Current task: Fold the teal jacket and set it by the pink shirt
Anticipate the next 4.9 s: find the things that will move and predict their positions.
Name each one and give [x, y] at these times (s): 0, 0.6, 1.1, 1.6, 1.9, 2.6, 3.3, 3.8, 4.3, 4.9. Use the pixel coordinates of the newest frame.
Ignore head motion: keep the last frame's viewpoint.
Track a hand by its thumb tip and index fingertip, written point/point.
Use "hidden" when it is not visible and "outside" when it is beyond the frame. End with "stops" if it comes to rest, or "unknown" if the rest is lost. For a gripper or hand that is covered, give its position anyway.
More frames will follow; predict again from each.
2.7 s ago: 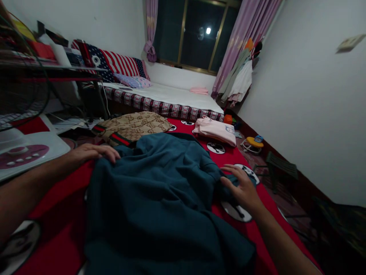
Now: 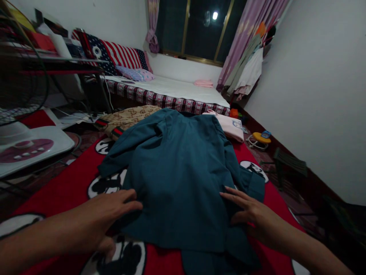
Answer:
teal jacket: [184, 174] [185, 148] [183, 146] [185, 145] [181, 144] [179, 151] [178, 151] [178, 151] [177, 151] [173, 150]
right hand: [247, 221]/[230, 228] [236, 156]/[239, 148] [202, 169]/[201, 165] [179, 167]/[178, 166] [200, 149]/[197, 155] [177, 188]/[167, 179] [159, 203]/[154, 204] [177, 191]/[173, 192] [220, 171]/[215, 171] [194, 146]/[196, 139]

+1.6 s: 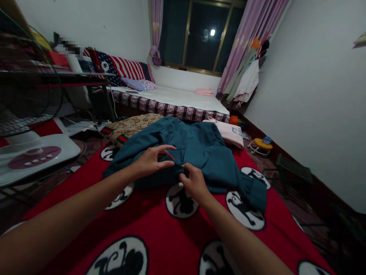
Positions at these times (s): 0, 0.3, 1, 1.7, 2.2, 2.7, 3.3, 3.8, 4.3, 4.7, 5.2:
teal jacket: [186, 151] [182, 151] [180, 158] [179, 157] [179, 157] [178, 158] [174, 157] [172, 160] [180, 174] [181, 177] [182, 187]
left hand: [174, 165]/[176, 149] [153, 182]/[166, 155] [137, 166]/[134, 167] [142, 133]/[145, 131] [168, 189]/[171, 185] [166, 211]/[175, 208] [171, 208]/[173, 193] [170, 203]/[173, 198] [158, 181]/[160, 171] [143, 173]/[152, 167] [84, 204]/[92, 211]
right hand: [180, 173]/[180, 172] [200, 155]/[197, 161] [179, 194]/[169, 185] [161, 209]/[156, 211] [179, 197]/[174, 198] [221, 177]/[215, 177] [194, 153]/[197, 146] [208, 180]/[210, 183] [200, 209]/[202, 199] [236, 203]/[226, 195] [282, 253]/[274, 247]

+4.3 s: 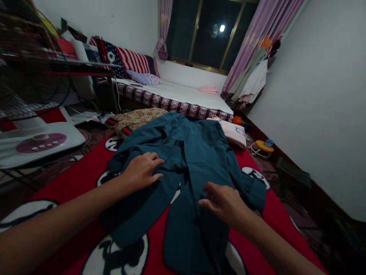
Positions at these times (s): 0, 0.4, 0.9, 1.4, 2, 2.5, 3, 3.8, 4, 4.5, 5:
teal jacket: [183, 168] [184, 172] [184, 180] [185, 180] [188, 187] [188, 183] [189, 169] [183, 168] [181, 166] [179, 165] [183, 165]
left hand: [161, 174]/[163, 164] [147, 165]/[156, 160] [91, 189]/[99, 197] [136, 175]/[139, 154] [116, 198]/[131, 180] [182, 170]/[185, 161] [195, 150]/[191, 142] [187, 141]/[188, 137] [165, 124]/[169, 118] [155, 118]/[152, 117] [189, 137]/[188, 131]
right hand: [201, 203]/[203, 194] [236, 200]/[227, 192] [278, 250]/[271, 244] [229, 203]/[235, 182] [261, 224]/[246, 202] [232, 172]/[230, 163] [226, 142]/[236, 140] [198, 146]/[201, 141] stops

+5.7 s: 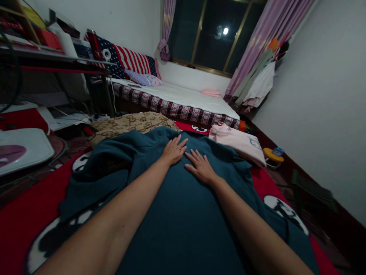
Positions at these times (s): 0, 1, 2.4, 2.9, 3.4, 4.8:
teal jacket: [180, 199] [180, 199] hidden [201, 215] [188, 227] [205, 212]
right hand: [191, 163]/[191, 151] [209, 184]/[211, 171] [188, 195]/[178, 187] [157, 227]/[152, 206] [166, 209]/[157, 206] [215, 167]/[220, 160]

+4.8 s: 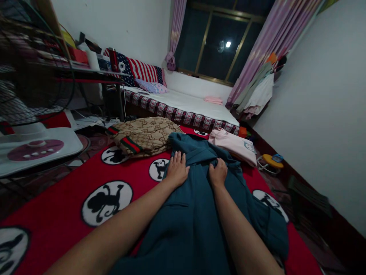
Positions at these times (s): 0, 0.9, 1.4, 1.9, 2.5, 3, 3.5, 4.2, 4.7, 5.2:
teal jacket: [203, 199] [204, 186] [197, 181] [198, 180] [199, 179] [201, 184] [203, 216] [204, 218] [202, 211] [202, 213]
left hand: [188, 167]/[184, 154] [190, 169]/[191, 159] [190, 168]/[184, 152] [192, 170]/[188, 161] [192, 170]/[192, 153] [193, 170]/[188, 155] [192, 169]/[188, 156] [182, 192]/[188, 184] [175, 158]/[175, 159] [180, 192]/[185, 188]
right hand: [213, 164]/[217, 158] [205, 150]/[203, 148] [187, 138]/[187, 134] [183, 131]/[184, 133] [195, 128]/[195, 131] [193, 148]/[193, 144] [227, 180]/[228, 163] [232, 171]/[236, 176] [207, 251]/[214, 257] [211, 209]/[202, 208]

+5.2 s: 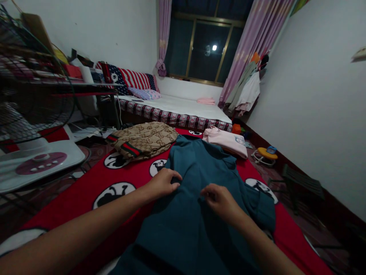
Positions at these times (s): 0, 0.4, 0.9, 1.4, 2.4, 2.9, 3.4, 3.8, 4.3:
teal jacket: [197, 199] [202, 187] [201, 186] [205, 195] [195, 203] [189, 208] [196, 223] [195, 222] [188, 203]
left hand: [178, 185]/[183, 182] [180, 155]/[180, 154] [192, 151]/[187, 145] [190, 176]/[191, 165] [190, 176]/[191, 165] [163, 155]/[156, 146] [187, 171]/[184, 155] [184, 160]/[188, 157] unknown
right hand: [206, 197]/[199, 197] [172, 209]/[171, 187] [176, 229]/[166, 219] [176, 222]/[178, 220] unknown

